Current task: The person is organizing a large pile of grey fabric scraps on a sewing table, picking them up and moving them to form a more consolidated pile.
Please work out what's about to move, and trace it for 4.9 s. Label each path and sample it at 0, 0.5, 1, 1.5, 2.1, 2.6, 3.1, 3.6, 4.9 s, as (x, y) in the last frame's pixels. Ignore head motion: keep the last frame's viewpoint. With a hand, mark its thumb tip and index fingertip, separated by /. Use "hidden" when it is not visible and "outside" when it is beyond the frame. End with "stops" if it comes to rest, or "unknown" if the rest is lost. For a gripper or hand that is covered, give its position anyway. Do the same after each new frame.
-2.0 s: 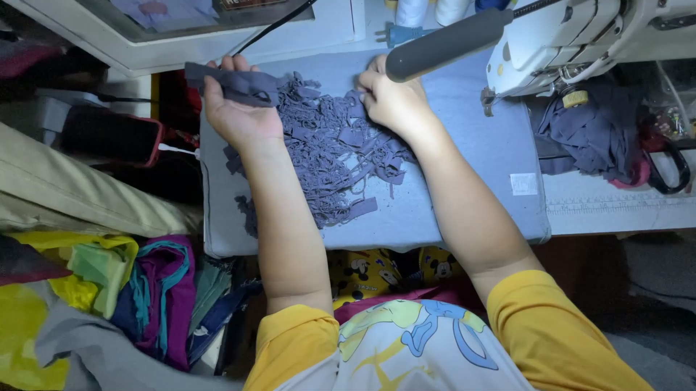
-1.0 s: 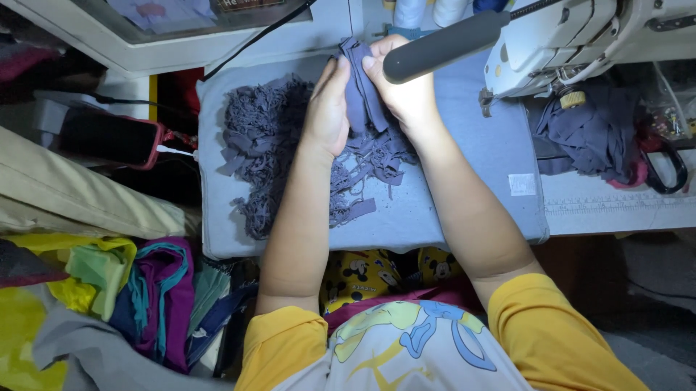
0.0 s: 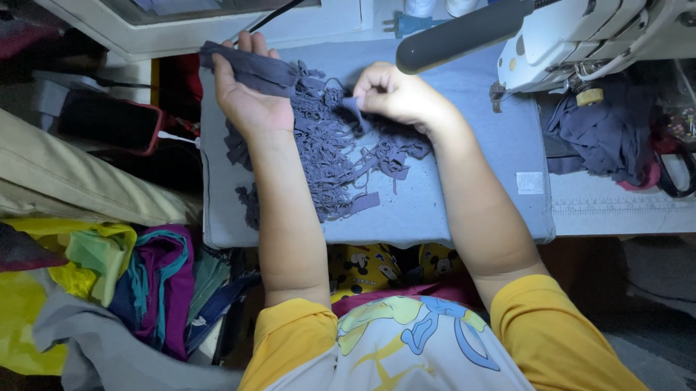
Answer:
bundle of grey fabric strips: (252, 68) (335, 77) (362, 89) (356, 85) (289, 61) (285, 64) (286, 66) (289, 67) (347, 82)
left hand: (215, 63)/(226, 41) (328, 46)/(341, 40) (352, 54)/(368, 53) (354, 58)/(356, 56) (257, 42)/(268, 34) (252, 44)/(269, 32) (252, 47)/(267, 35) (258, 48)/(273, 36) (334, 51)/(343, 51)
right hand: (350, 103)/(359, 106) (366, 70)/(371, 68) (375, 66)/(377, 60) (383, 48)/(386, 37) (400, 82)/(385, 77) (390, 113)/(379, 104) (396, 93)/(406, 95) (398, 76)/(405, 73) (418, 29)/(423, 37)

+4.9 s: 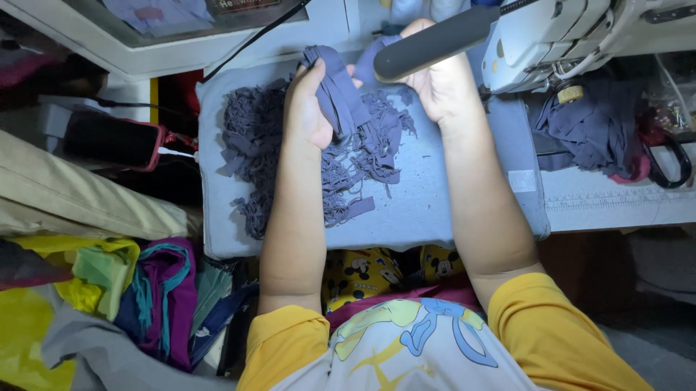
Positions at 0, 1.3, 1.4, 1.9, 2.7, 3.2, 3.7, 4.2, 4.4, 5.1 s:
bundle of grey fabric strips: (336, 89) (294, 78) (294, 78) (294, 78) (291, 79) (288, 78) (291, 78) (289, 78) (291, 75) (321, 80)
left hand: (321, 60)/(331, 60) (277, 59)/(280, 48) (275, 59)/(280, 49) (275, 59)/(278, 52) (270, 61)/(273, 52) (262, 60)/(269, 50) (264, 62)/(273, 51) (259, 62)/(272, 49) (260, 58)/(273, 44) (292, 59)/(319, 44)
right hand: (399, 36)/(404, 43) (376, 132)/(378, 128) (373, 115)/(369, 108) (417, 78)/(413, 78) (383, 142)/(351, 150) (388, 132)/(362, 132) (359, 162)/(359, 160) (372, 147)/(358, 148) (387, 168)/(374, 164) (381, 123)/(392, 121)

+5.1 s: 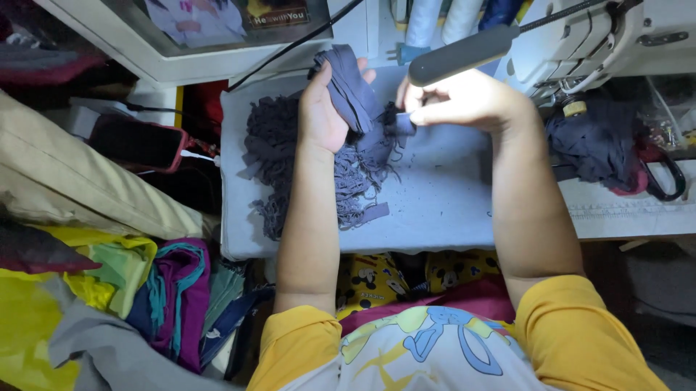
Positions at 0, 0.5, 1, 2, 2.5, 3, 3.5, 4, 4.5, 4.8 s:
bundle of grey fabric strips: (349, 87) (374, 97) (374, 67) (602, 103) (599, 109) (597, 114) (594, 119) stops
bundle of grey fabric strips: hidden hidden hidden hidden hidden hidden hidden (418, 102) (379, 76) (337, 76)
crumpled heap of grey cloth: (593, 141) (593, 141) (593, 141) (583, 123) (592, 92) hidden hidden hidden hidden hidden
left hand: (327, 65)/(349, 53) (375, 76)/(377, 63) (367, 65)/(371, 53) (364, 54)/(372, 46) (359, 52)/(367, 47) (318, 49)/(336, 38) (399, 84)/(396, 70) (420, 102)/(424, 80) (372, 76)/(377, 64) (328, 67)/(331, 60)
right hand: (411, 122)/(421, 121) (372, 49)/(377, 55) (371, 79)/(371, 57) (590, 117)/(648, 82) (557, 115)/(562, 125) (556, 129)/(569, 103) (421, 108)/(418, 98) (422, 96)/(422, 95) (425, 140)/(427, 141) (412, 112)/(401, 103)

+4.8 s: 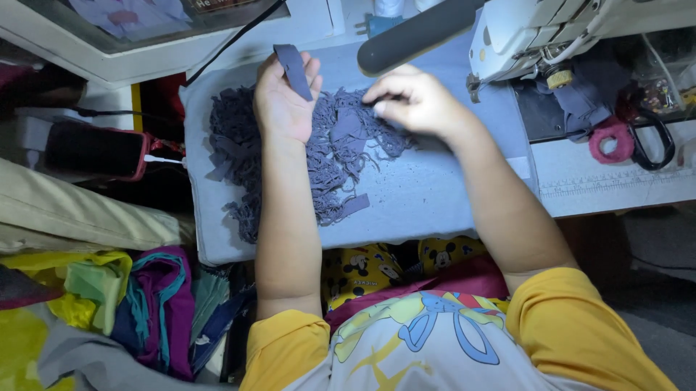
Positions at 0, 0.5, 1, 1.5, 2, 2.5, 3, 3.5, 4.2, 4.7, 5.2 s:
bundle of grey fabric strips: (293, 71) (293, 67) (303, 79) (339, 91) (338, 88) (337, 85) (343, 85) (306, 78) (263, 72) (267, 73) (310, 77)
left hand: (280, 62)/(283, 53) (300, 79)/(283, 43) (298, 57)/(300, 59) (338, 60)/(353, 65) (383, 112)/(388, 85) (330, 59)/(349, 54) (339, 65)/(345, 76) (280, 58)/(292, 48) (234, 61)/(241, 49) (239, 60)/(247, 47) (320, 69)/(314, 46)
right hand: (378, 109)/(364, 98) (354, 114)/(352, 106) (373, 96)/(371, 92) (386, 85)/(376, 78) (423, 31)/(424, 36) (394, 91)/(389, 78) (388, 72)/(384, 71) (334, 130)/(333, 74) (363, 132)/(340, 119) (364, 103)/(370, 96) (377, 76)/(382, 82)

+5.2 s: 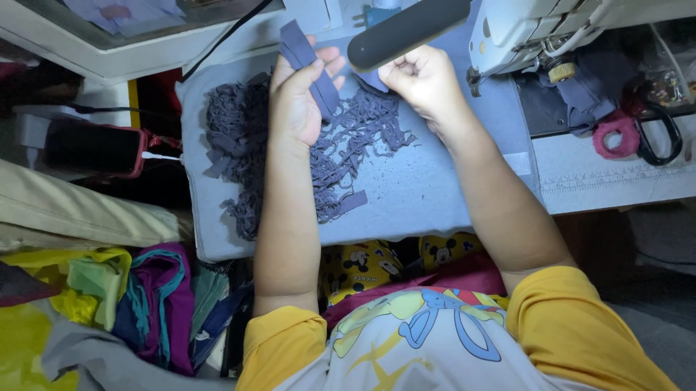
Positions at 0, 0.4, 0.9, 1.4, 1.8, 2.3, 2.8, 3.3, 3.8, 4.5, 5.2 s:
bundle of grey fabric strips: (310, 71) (362, 110) (360, 104) (352, 93) (383, 98) (368, 96) (199, 81) (199, 90) (173, 105) (173, 105) (176, 86)
tangled pile of grey fabric scraps: (315, 149) (315, 149) (315, 149) (315, 149) (315, 149) (315, 149) (287, 140) (288, 140) (282, 139) (292, 138) (291, 148)
left hand: (320, 63)/(314, 39) (365, 83)/(364, 54) (360, 82)/(357, 49) (332, 65)/(323, 42) (291, 59)/(288, 31) (379, 87)/(396, 75) (162, 70)/(162, 48) (159, 99)/(162, 78) (133, 121)/(134, 100) (130, 125)/(135, 99) (131, 93)/(131, 61)
right hand: (379, 69)/(384, 76) (375, 72)/(370, 79) (370, 71)/(366, 57) (355, 93)/(358, 63) (376, 82)/(363, 60) (361, 92)/(357, 72) (350, 99)/(341, 87) (296, 104)/(296, 101) (287, 119)/(287, 114) (343, 95)/(335, 86) (296, 109)/(290, 109)

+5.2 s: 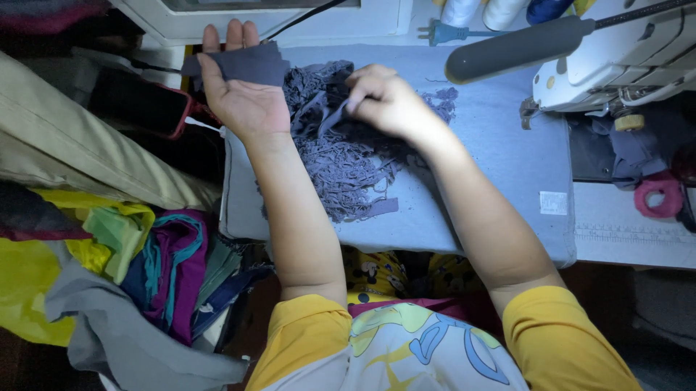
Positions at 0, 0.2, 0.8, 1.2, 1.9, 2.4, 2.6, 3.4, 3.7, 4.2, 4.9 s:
bundle of grey fabric strips: (244, 65) (278, 63) (364, 76) (315, 64) (353, 76) (311, 69) (279, 74) (379, 80) (384, 79) (268, 66) (258, 70)
tangled pile of grey fabric scraps: (339, 147) (357, 149) stops
left hand: (201, 64)/(208, 33) (246, 41)/(265, 23) (329, 34)/(396, 45) (297, 40)/(312, 33) (318, 40)/(367, 39) (288, 41)/(295, 30) (240, 52)/(255, 44) (358, 42)/(389, 43) (391, 54)/(407, 48) (213, 66)/(245, 25) (206, 62)/(227, 35)
right hand: (352, 110)/(346, 109) (390, 77)/(396, 84) (379, 86)/(387, 89) (414, 94)/(408, 84) (419, 54)/(424, 56) (398, 87)/(391, 83) (376, 119)/(372, 114) (396, 64)/(399, 66) (388, 66)/(398, 51) (384, 114)/(373, 110) (373, 77)/(379, 79)

